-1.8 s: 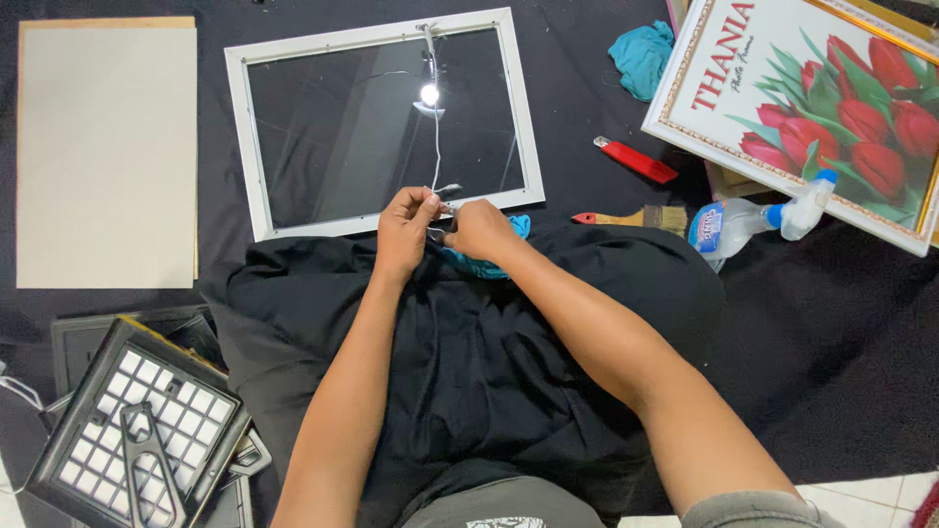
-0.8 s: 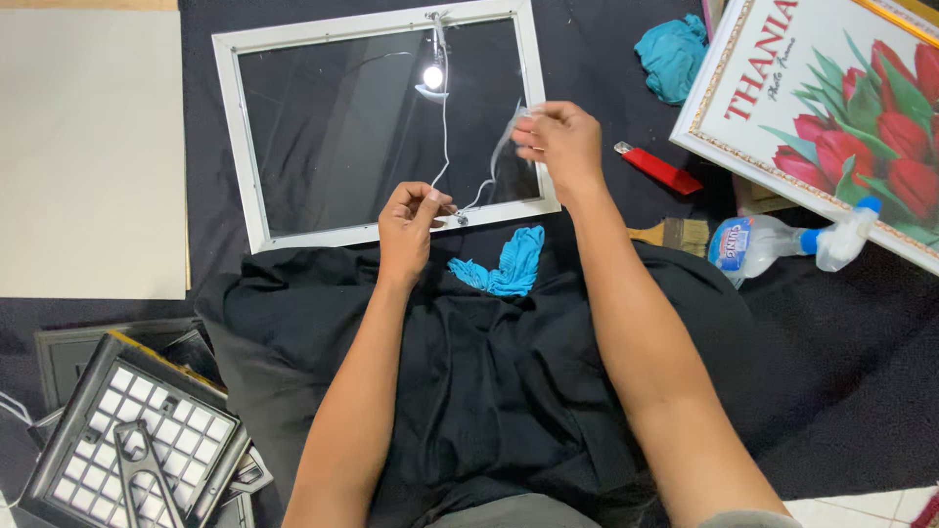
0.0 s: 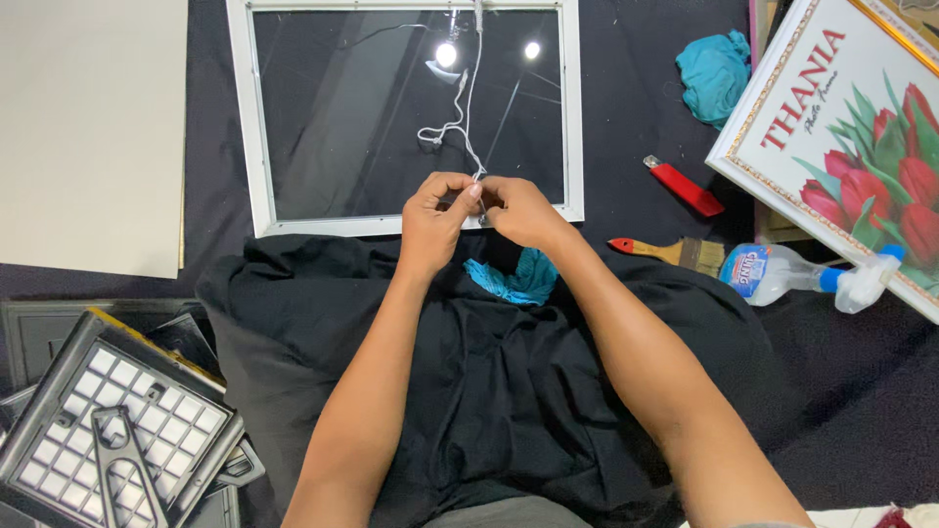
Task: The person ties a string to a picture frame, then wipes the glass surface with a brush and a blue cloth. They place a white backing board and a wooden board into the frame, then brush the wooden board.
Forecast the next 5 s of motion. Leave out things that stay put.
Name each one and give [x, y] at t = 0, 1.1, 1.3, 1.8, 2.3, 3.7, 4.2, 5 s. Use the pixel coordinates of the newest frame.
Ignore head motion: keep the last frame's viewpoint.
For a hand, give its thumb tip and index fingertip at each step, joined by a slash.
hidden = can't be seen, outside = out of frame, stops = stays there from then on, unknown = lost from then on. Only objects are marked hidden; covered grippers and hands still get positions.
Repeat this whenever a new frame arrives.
white string: [467, 135] [455, 133] [456, 130] [476, 129] [465, 148] [426, 135] [425, 145] [469, 122]
left hand: [476, 189]/[476, 189] [475, 218]/[472, 210] [471, 218]/[462, 219] [480, 228]/[470, 227] [462, 186]/[459, 209] [421, 160]/[423, 203] [482, 227]/[474, 213] [359, 206]/[380, 228]
right hand: [491, 213]/[473, 199] [496, 166]/[499, 189] [501, 156]/[501, 178] [487, 152]/[485, 167] [493, 192]/[475, 183] [479, 218]/[466, 195] [489, 156]/[481, 162] [513, 145]/[510, 167]

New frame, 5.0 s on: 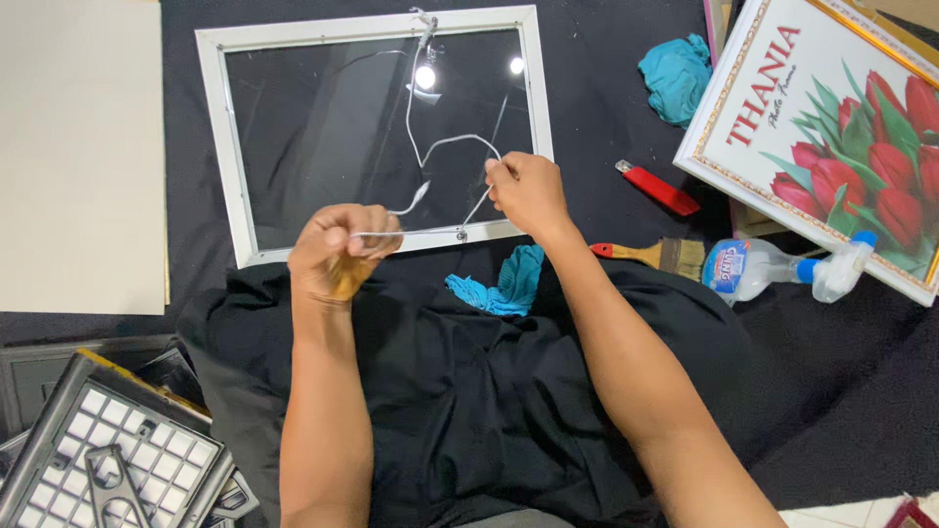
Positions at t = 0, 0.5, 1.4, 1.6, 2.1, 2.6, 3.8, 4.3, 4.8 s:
white string: [448, 141] [476, 99] [415, 169] [430, 155] outside outside stops
white picture frame with glass: [379, 136] [379, 136] [379, 136] [379, 136] [379, 136] [389, 130] [430, 119] [432, 123] [424, 126]
paintbrush with red-tipped handle: [656, 255] [656, 255] [656, 255] [656, 255] [656, 255] [656, 255] [668, 243] [673, 244] [613, 154]
left hand: [333, 232]/[357, 252] [467, 240]/[461, 201] [389, 219]/[398, 249] [328, 163]/[345, 172] [320, 154]/[320, 151] [268, 192]/[229, 198] [309, 198]/[284, 189] [318, 213]/[292, 206] [317, 172]/[297, 170]
right hand: [488, 160]/[489, 182] [510, 152]/[486, 168] [430, 299]/[427, 290] [433, 260]/[450, 255] outside [577, 198]/[584, 185] [593, 229]/[602, 214] [599, 220]/[615, 210] [614, 137]/[629, 136]

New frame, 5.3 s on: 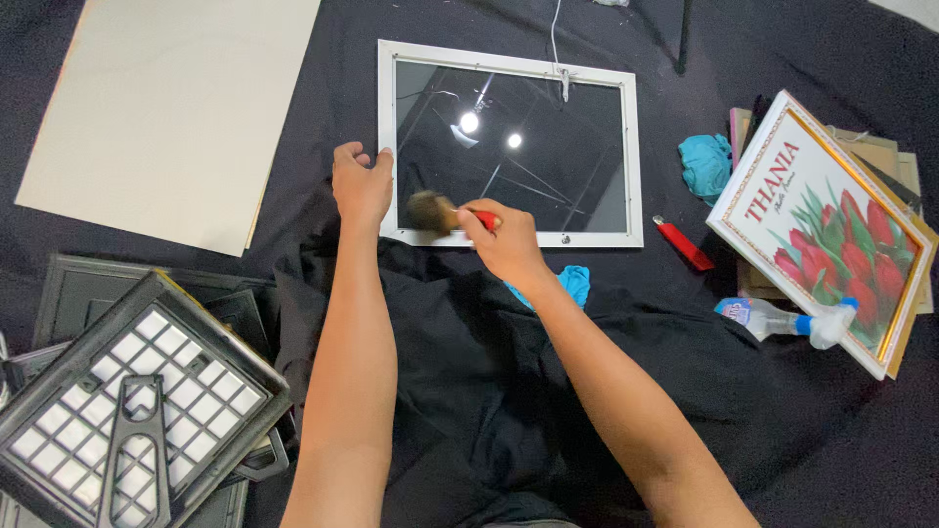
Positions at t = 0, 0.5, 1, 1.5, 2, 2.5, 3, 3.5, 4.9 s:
paintbrush with red-tipped handle: [448, 216] [438, 205] [454, 44] [515, 42] [536, 82] [611, 114] [586, 180] [638, 247] [657, 283]
blue cloth: [565, 287] [565, 287] [565, 287] [565, 287] [565, 287] [565, 287] [565, 287] [565, 287] [544, 301]
left hand: [387, 151]/[356, 145] [376, 145]/[344, 146] [386, 151]/[358, 152] [376, 153]/[350, 153] [366, 153]/[343, 152] [359, 154]/[337, 154] [359, 150]/[337, 150] [370, 145]/[350, 146] [519, 269]/[526, 275]
right hand: [472, 209]/[470, 212] [447, 182]/[453, 191] [464, 30]/[470, 35] [515, 38]/[519, 39] [548, 76]/[541, 87] [631, 93]/[632, 101] [600, 178]/[599, 181] [639, 228]/[648, 231] [540, 266]/[533, 248]

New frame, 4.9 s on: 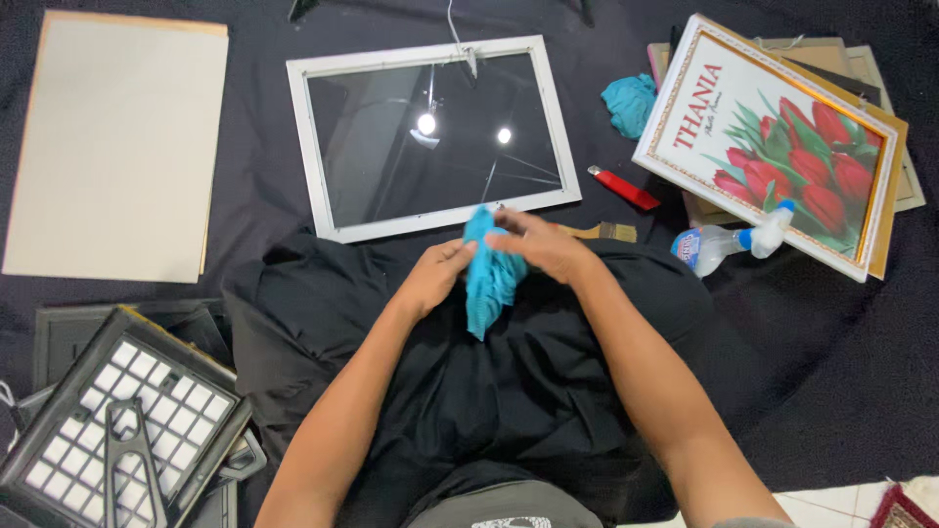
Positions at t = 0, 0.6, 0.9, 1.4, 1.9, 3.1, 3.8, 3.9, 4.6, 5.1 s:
blue cloth: [489, 270] [497, 238] [497, 236] [491, 261] [500, 235] [479, 177] [416, 178] [497, 152] [429, 149] [387, 140]
left hand: [473, 248]/[486, 253] [467, 250]/[469, 256] [463, 237]/[464, 223] [459, 240]/[459, 233] [468, 260]/[451, 258] [343, 215]/[321, 169] [332, 218]/[316, 174] stops
right hand: [492, 240]/[487, 226] [509, 210]/[490, 208] [515, 198]/[483, 211] [481, 254]/[482, 235] [511, 211]/[485, 216] [509, 208]/[502, 186] [450, 211]/[444, 201] [521, 185]/[517, 169] [454, 177]/[454, 168] [405, 179]/[414, 165]

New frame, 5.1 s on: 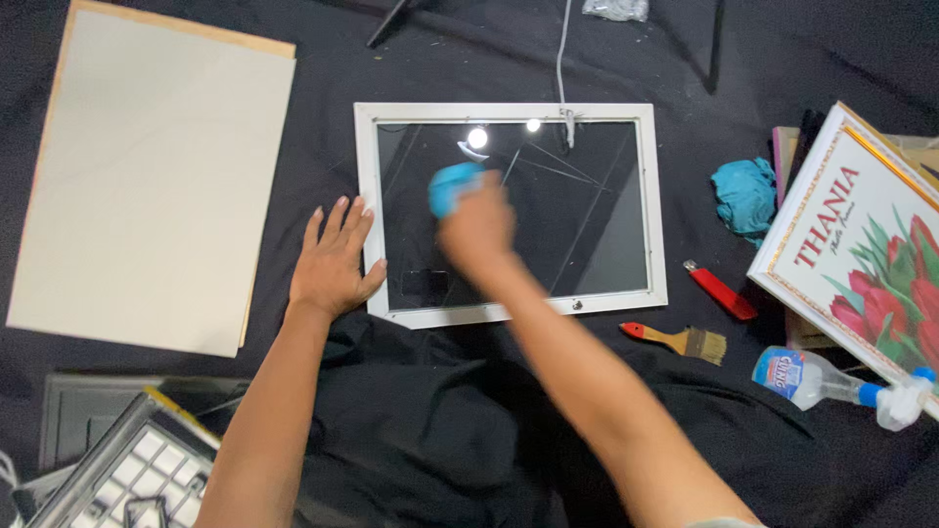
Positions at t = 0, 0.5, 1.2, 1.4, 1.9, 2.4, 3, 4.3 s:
blue cloth: [455, 188] [615, 161] [608, 140] [594, 141] [532, 152] [404, 188] [629, 235] [530, 182]
right hand: [460, 220]/[471, 204] [616, 190]/[623, 178] [626, 162]/[619, 136] [614, 165]/[608, 143] [519, 178]/[533, 166] [423, 210]/[408, 196] [615, 261]/[631, 242] [542, 213]/[542, 188]

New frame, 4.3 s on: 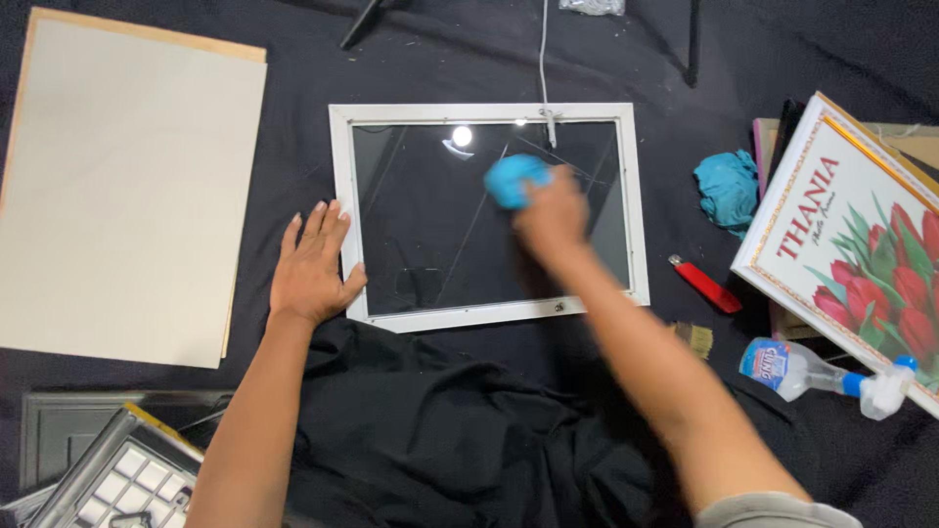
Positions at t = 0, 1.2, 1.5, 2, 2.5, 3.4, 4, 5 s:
blue cloth: [515, 180] [613, 213] [440, 274] [389, 169] [625, 217] [581, 231] [515, 251] [473, 213]
left hand: [360, 265]/[343, 215] [367, 262]/[349, 209] [369, 256]/[351, 205] [374, 261]/[356, 211] [372, 255]/[355, 206] [366, 257]/[348, 207] [360, 244]/[347, 193] [469, 203]/[458, 171]
right hand: [528, 211]/[527, 186] [615, 238]/[613, 219] [455, 301]/[439, 279] [399, 202]/[394, 176] [607, 242]/[628, 229] [568, 252]/[579, 247] [525, 278]/[521, 260] [473, 280]/[481, 262]

